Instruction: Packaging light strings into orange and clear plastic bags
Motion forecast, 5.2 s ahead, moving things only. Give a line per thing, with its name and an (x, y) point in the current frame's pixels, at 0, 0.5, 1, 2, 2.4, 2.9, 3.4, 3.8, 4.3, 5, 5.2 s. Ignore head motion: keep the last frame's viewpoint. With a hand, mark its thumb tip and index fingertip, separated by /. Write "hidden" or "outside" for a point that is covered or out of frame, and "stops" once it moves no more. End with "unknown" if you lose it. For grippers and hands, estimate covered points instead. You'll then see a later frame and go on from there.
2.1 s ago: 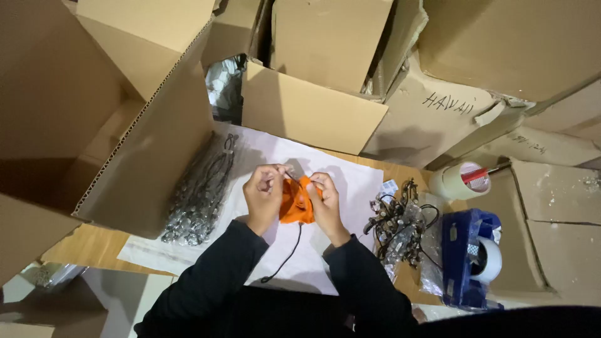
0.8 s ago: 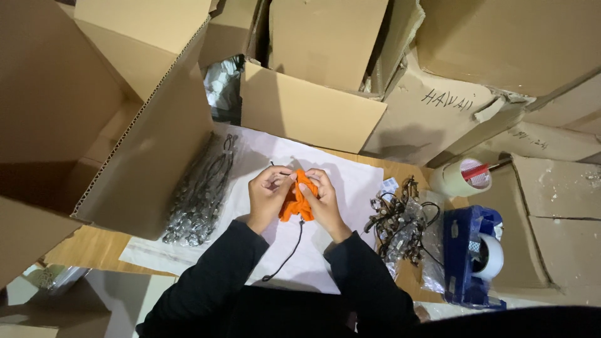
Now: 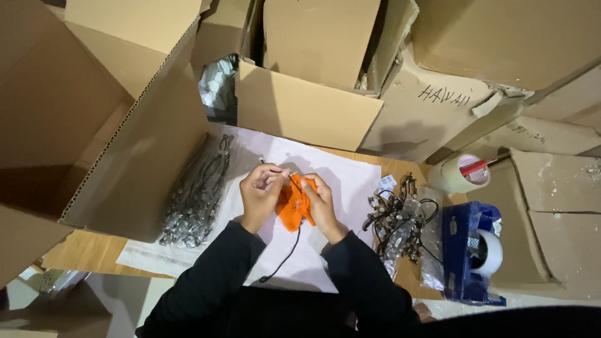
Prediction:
orange cloth: (293, 204) (287, 211) (304, 198) (304, 195) (306, 199) (303, 195) (306, 195) (305, 197) (304, 196) (304, 198) (302, 201)
left hand: (287, 173)/(280, 170) (283, 169)/(267, 152) (311, 198)/(303, 167) (296, 186)/(302, 177) (300, 190)/(303, 183) (290, 184)/(297, 179) (292, 186)/(298, 177) (294, 184)/(298, 180) (291, 182)/(296, 178) (299, 182)/(296, 176) (297, 184)/(297, 178)
right hand: (304, 180)/(300, 177) (284, 194)/(287, 194) (313, 177)/(309, 172) (311, 180)/(315, 173) (317, 178)/(315, 180) (303, 180)/(305, 175) (320, 176)/(309, 172) (309, 179)/(308, 174) (304, 178)/(306, 171) (315, 175)/(306, 170) (306, 178)/(303, 174)

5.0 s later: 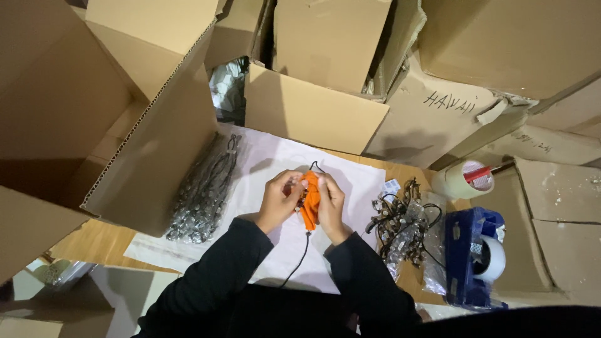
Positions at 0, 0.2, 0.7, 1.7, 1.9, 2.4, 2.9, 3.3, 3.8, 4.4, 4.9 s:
orange cloth: (310, 199) (308, 201) (312, 203) (320, 190) (311, 194) (308, 198) (315, 197) (309, 203) stops
left hand: (305, 183)/(303, 177) (303, 185)/(304, 178) (307, 186)/(309, 182) (291, 178)/(291, 170) (297, 183)/(297, 173) (298, 186)/(310, 173) (304, 193)/(307, 168) stops
right hand: (321, 176)/(312, 172) (313, 180)/(309, 175) (316, 179)/(318, 180) (346, 177)/(346, 171) (326, 177)/(332, 169) (313, 184)/(316, 173) (329, 176)/(322, 171) (303, 184)/(300, 178) (312, 181)/(306, 179) (305, 183)/(300, 187) (312, 181)/(304, 189)

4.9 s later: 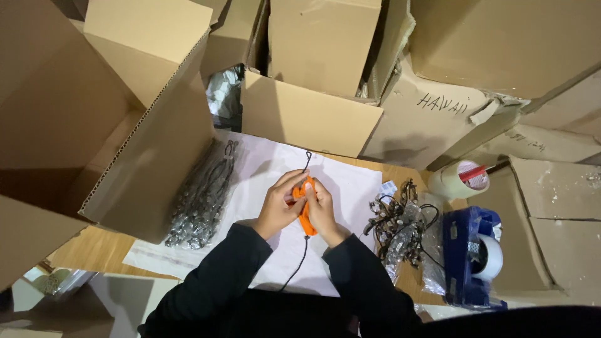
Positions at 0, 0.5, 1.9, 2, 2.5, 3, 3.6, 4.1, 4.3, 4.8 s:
left hand: (303, 199)/(309, 172) (300, 195)/(303, 169) (299, 193)/(295, 161) (301, 192)/(297, 163) (299, 196)/(306, 166) (300, 190)/(300, 161) (302, 194)/(305, 162) (311, 200)/(307, 164) (305, 194)/(304, 163) (294, 183)/(291, 157)
right hand: (309, 183)/(302, 192) (317, 180)/(309, 182) (313, 181)/(307, 170) (312, 180)/(303, 171) (298, 188)/(295, 184) (319, 176)/(309, 180) (315, 181)/(310, 175) (299, 190)/(296, 184) (305, 185)/(304, 179) (304, 185)/(306, 177)

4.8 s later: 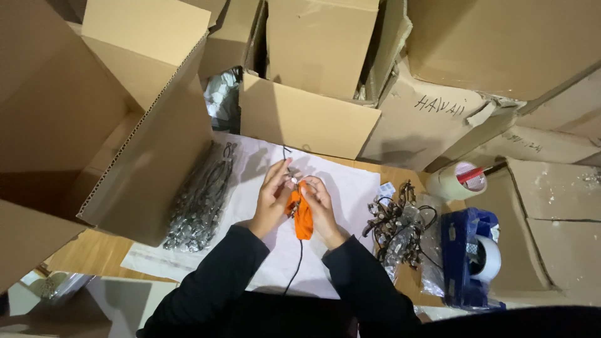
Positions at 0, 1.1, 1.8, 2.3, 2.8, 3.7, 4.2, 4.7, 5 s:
left hand: (292, 184)/(290, 159) (295, 192)/(276, 156) (292, 187)/(271, 151) (290, 184)/(273, 151) (299, 189)/(279, 157) (301, 189)/(296, 191) (295, 183)/(293, 187) (298, 185)/(294, 189) (289, 179)/(286, 183)
right hand: (303, 187)/(304, 178) (313, 184)/(307, 185) (316, 183)/(313, 184) (293, 197)/(292, 190) (298, 188)/(303, 184) (312, 185)/(309, 189) (320, 178)/(312, 182) (311, 186)/(312, 183) (303, 190)/(310, 174)

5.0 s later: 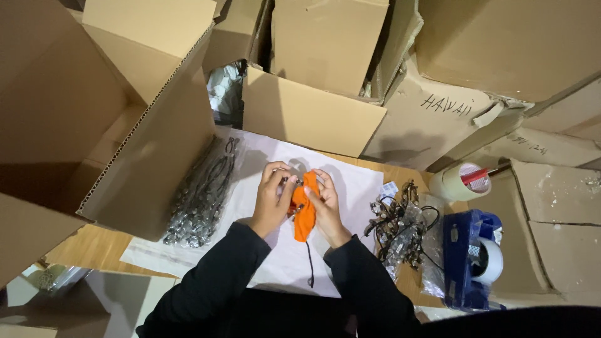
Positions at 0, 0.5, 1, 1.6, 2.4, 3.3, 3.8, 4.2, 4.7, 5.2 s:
left hand: (293, 177)/(290, 181) (290, 176)/(293, 185) (294, 176)/(290, 185) (295, 178)/(291, 186) (295, 177)/(291, 186) (293, 176)/(292, 184) (296, 181)/(302, 178) stops
right hand: (307, 188)/(314, 171) (321, 176)/(320, 172) (314, 186)/(321, 183) (306, 190)/(306, 186) (297, 192)/(298, 189) (303, 190)/(305, 189) (304, 189)/(305, 186) (313, 184)/(315, 182) (314, 186)/(310, 186) (310, 188)/(306, 186)

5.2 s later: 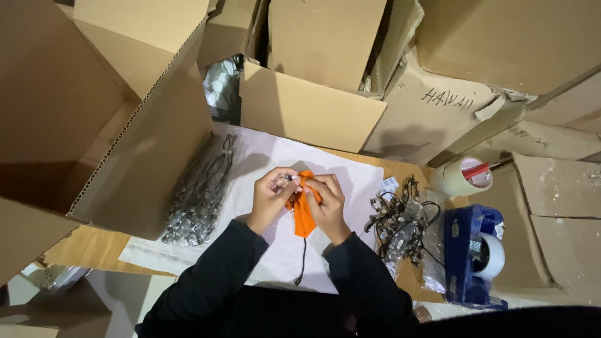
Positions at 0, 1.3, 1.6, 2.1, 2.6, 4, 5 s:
right hand: (309, 185)/(305, 183) (309, 181)/(309, 181) (306, 183)/(306, 183) (302, 185)/(307, 178) (307, 187)/(308, 182) (299, 186)/(300, 172) (301, 183)/(305, 175)

